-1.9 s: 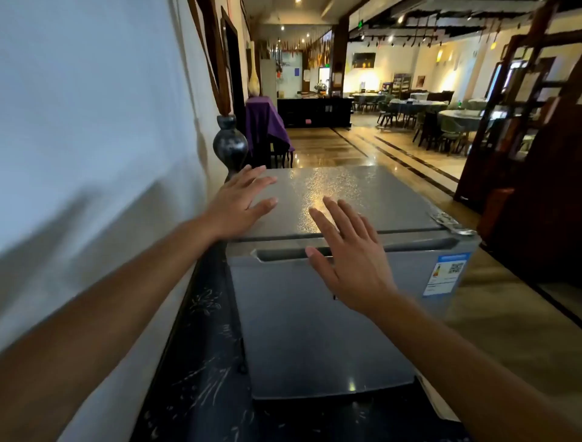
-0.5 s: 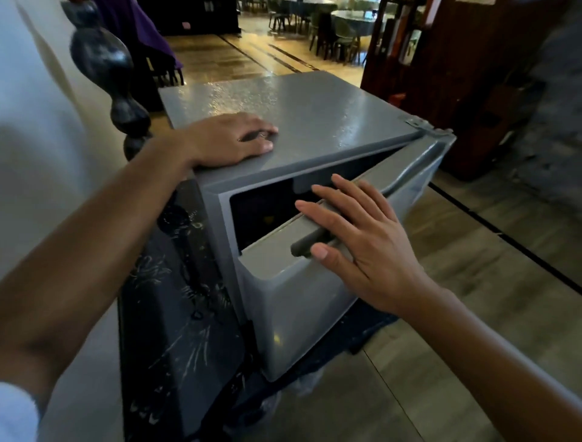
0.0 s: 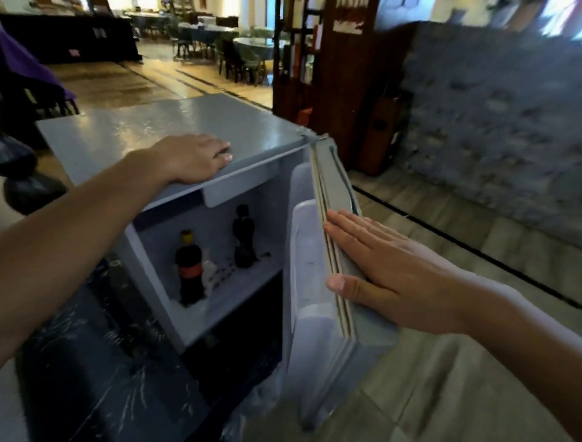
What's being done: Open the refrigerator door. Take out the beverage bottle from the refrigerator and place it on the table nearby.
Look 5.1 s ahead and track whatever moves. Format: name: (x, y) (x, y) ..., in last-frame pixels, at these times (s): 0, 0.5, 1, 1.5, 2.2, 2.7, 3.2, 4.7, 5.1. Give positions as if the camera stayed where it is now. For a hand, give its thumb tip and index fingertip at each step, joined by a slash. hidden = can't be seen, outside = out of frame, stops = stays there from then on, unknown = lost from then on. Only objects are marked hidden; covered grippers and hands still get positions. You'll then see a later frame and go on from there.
gray refrigerator door: (327, 292) (386, 273) (403, 244) (409, 234) (322, 273) stops
yellow-capped cola bottle with red label: (189, 269) (189, 269) (189, 269) (189, 269) (189, 269) (189, 269) (186, 266) (81, 425) (69, 417)
black-capped cola bottle with black label: (244, 237) (244, 237) (244, 237) (244, 237) (244, 237) (244, 237) (247, 233) (154, 367) (131, 365)
left hand: (230, 156)/(227, 143) (242, 149)/(232, 141) (242, 151)/(232, 138) (243, 154)/(237, 142) (224, 283)/(210, 258) (215, 253)/(191, 228) (205, 258)/(192, 229) (96, 402)/(21, 396) (77, 396)/(13, 385)
right hand: (331, 278)/(324, 214) (402, 247)/(435, 204) (426, 201)/(469, 177) (428, 191)/(470, 166) (291, 265)/(290, 238) (240, 229)/(243, 205) (247, 235)/(243, 208) (140, 380)/(133, 343) (114, 375)/(110, 344)

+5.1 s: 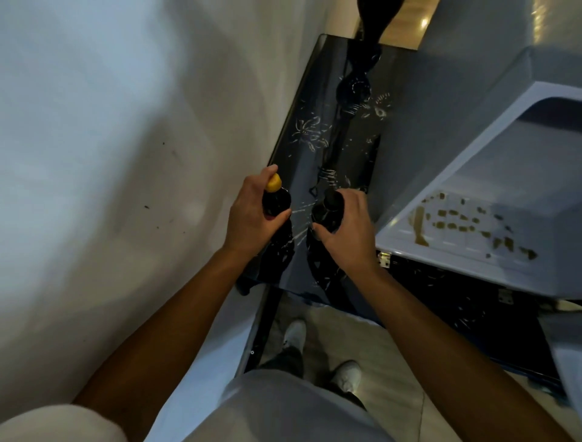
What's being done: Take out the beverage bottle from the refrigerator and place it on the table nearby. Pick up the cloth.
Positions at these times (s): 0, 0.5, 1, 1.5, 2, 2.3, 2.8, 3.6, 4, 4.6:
black-capped cola bottle with black label: (326, 219) (321, 220) (317, 226) (317, 226) (317, 226) hidden hidden hidden hidden hidden
left hand: (291, 212)/(272, 168) (284, 217)/(265, 172) (285, 254)/(277, 224) (373, 399)/(358, 387) outside outside outside outside outside outside
right hand: (316, 222)/(333, 197) (311, 224)/(328, 195) (353, 253)/(361, 228) (402, 427)/(405, 428) outside outside outside outside outside outside

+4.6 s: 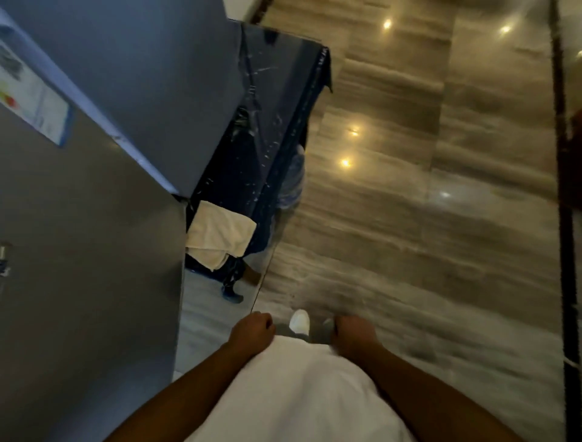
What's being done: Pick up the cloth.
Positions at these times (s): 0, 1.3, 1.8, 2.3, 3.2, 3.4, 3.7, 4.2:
off-white cloth: (218, 234) (218, 234) (223, 229) (232, 231) (219, 243) (221, 285) (219, 400) outside
left hand: (272, 325)/(267, 332) (211, 248)/(203, 249) (212, 236)/(188, 239) (215, 240)/(213, 250) (196, 247)/(198, 252) (211, 293)/(201, 299) (211, 425)/(202, 434) outside
right hand: (332, 330)/(338, 331) (224, 198)/(224, 194) (221, 206)/(204, 203) (226, 212)/(223, 209) (215, 226)/(202, 219) (218, 269)/(198, 271) (217, 382)/(207, 378) outside

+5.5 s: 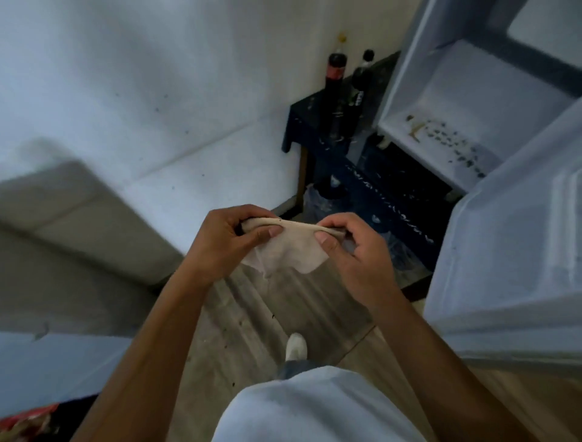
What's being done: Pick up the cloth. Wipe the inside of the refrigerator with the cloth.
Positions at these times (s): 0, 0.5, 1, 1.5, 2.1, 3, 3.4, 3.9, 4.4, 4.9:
off-white cloth: (291, 246) (355, 151) (374, 106) (416, 80) (421, 33) (461, 138) (447, 157) (454, 163) (478, 166) (453, 166)
left hand: (279, 228)/(281, 220) (343, 126)/(350, 120) (380, 77)/(388, 75) (426, 50)/(435, 49) (425, 15)/(430, 15) outside outside outside stops
right hand: (318, 233)/(319, 227) (383, 139)/(380, 138) (413, 83)/(403, 105) (437, 78)/(447, 91) (435, 37)/(434, 25) (453, 125)/(453, 132) (432, 152)/(441, 162) (432, 155)/(442, 161) (460, 153)/(472, 161) (434, 159)/(448, 162)

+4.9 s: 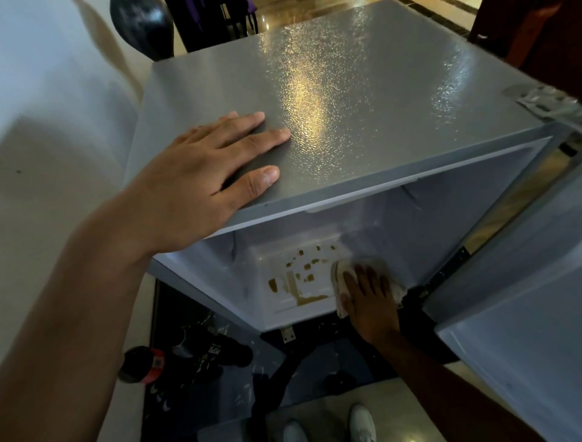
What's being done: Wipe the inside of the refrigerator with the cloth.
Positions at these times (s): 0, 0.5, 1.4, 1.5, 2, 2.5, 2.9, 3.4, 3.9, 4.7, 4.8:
off-white cloth: (366, 283) (369, 254) (346, 279) (346, 273) (317, 273) (349, 278) (318, 260) (323, 291) (293, 273) (306, 304) (294, 298)
left hand: (271, 168)/(285, 124) (271, 167)/(286, 124) (270, 167)/(286, 125) (269, 169)/(285, 124) (270, 167)/(286, 125) (270, 167)/(285, 126) (269, 166)/(284, 125) (270, 167)/(284, 125) (248, 181)/(264, 135) stops
right hand: (348, 298)/(352, 279) (358, 261)/(362, 253) (336, 294)/(337, 275) (331, 285)/(334, 270) (306, 292)/(303, 276) (338, 289)/(340, 277) (306, 277)/(307, 265) (313, 306)/(306, 291) (278, 293)/(277, 267) (299, 314)/(291, 303) (289, 304)/(282, 291)

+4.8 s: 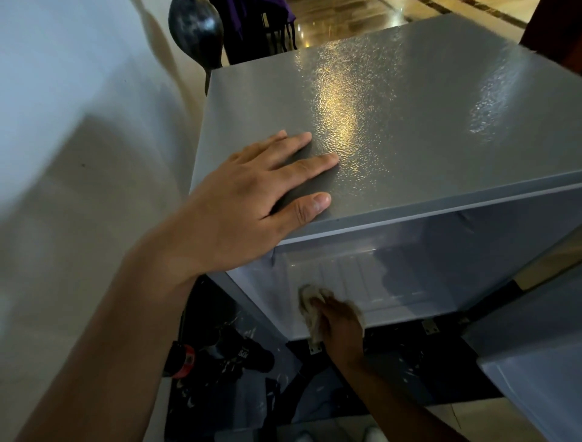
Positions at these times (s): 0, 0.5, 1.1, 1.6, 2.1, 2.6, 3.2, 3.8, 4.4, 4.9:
off-white cloth: (326, 310) (315, 299) (310, 303) (310, 280) (318, 285) (317, 323) (312, 334) (322, 323) (318, 344) (354, 389)
left hand: (323, 194)/(336, 149) (325, 194)/(337, 149) (322, 193)/(335, 148) (323, 193)/(335, 149) (323, 194)/(337, 150) (324, 195)/(336, 150) (322, 193)/(335, 148) (299, 201)/(298, 163) (322, 369)/(297, 322) (337, 394)/(322, 381)
right hand: (320, 316)/(314, 301) (303, 313)/(299, 295) (321, 311)/(310, 298) (293, 294)/(292, 268) (321, 298)/(314, 283) (298, 349)/(292, 321) (302, 353)/(291, 337) (325, 323)/(321, 303) (323, 329)/(350, 328) (365, 376)/(388, 304)

